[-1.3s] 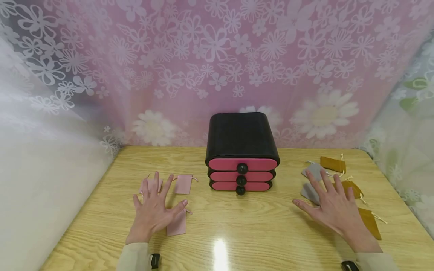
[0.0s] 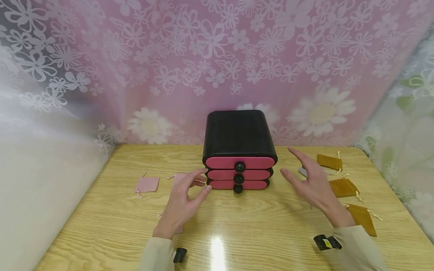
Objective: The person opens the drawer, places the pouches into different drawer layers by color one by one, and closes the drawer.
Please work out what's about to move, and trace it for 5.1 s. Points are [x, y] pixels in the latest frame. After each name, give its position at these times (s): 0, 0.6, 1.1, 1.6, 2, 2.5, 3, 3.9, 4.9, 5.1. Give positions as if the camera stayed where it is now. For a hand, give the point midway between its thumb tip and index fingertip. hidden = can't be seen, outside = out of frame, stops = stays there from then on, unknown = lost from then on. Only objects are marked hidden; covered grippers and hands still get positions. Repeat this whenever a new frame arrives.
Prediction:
left hand: [214, 179] [230, 173] [236, 169] [240, 167] [243, 167] [244, 167] [243, 169] [245, 172] [245, 180] [246, 181]
right hand: [289, 159] [280, 146] [275, 138] [270, 134] stops

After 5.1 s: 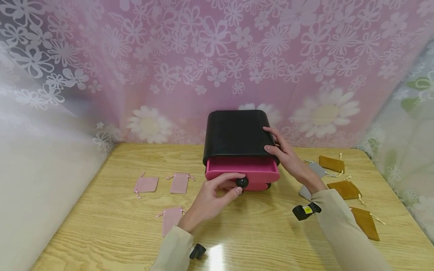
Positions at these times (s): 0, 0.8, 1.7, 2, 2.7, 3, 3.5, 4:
left hand: [247, 183] [248, 188] [248, 194] [248, 197] [244, 200] [236, 202] [223, 202] [205, 201]

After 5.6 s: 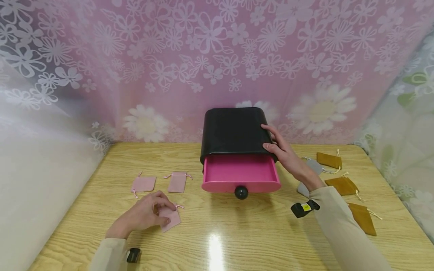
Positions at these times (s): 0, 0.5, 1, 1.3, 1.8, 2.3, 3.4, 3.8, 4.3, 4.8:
pink drawstring pouch: [170, 219] [171, 208] [172, 193] [173, 184] [178, 170] [189, 166] [218, 164] [224, 167] [230, 170] [235, 174]
left hand: [178, 215] [177, 207] [175, 193] [176, 183] [181, 170] [193, 163] [222, 163] [230, 165] [236, 168] [235, 171]

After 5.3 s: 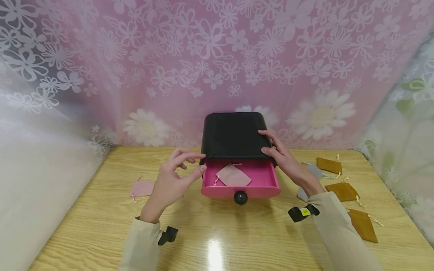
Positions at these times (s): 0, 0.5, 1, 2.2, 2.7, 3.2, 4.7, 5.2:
pink drawstring pouch: [177, 187] [177, 187] [177, 187] [177, 187] [178, 184] [178, 182] [180, 164] [184, 160]
left hand: [209, 164] [190, 169] [186, 181] [186, 188] [185, 188] [184, 186] [183, 166] [185, 164]

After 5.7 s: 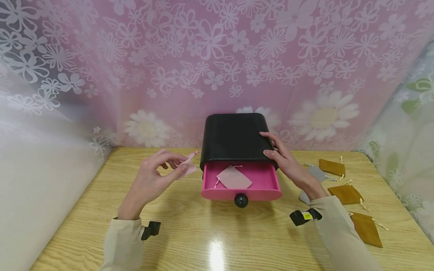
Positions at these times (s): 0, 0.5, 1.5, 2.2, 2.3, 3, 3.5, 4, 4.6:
pink drawstring pouch: [186, 165] [196, 166] [219, 173] [224, 175] [224, 175] [227, 179] stops
left hand: [191, 165] [201, 167] [225, 173] [229, 175] [230, 175] [231, 179] [230, 180] [229, 178] [218, 171]

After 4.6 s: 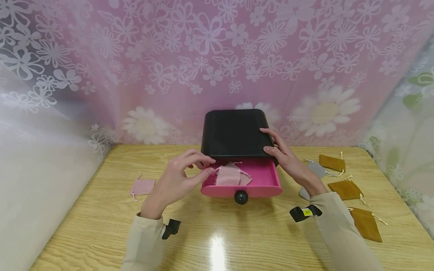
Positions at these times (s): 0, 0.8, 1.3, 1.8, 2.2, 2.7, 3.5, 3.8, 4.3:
left hand: [217, 168] [205, 166] [198, 167] [191, 167] [186, 167] [179, 167] [169, 171] [166, 175] [158, 182]

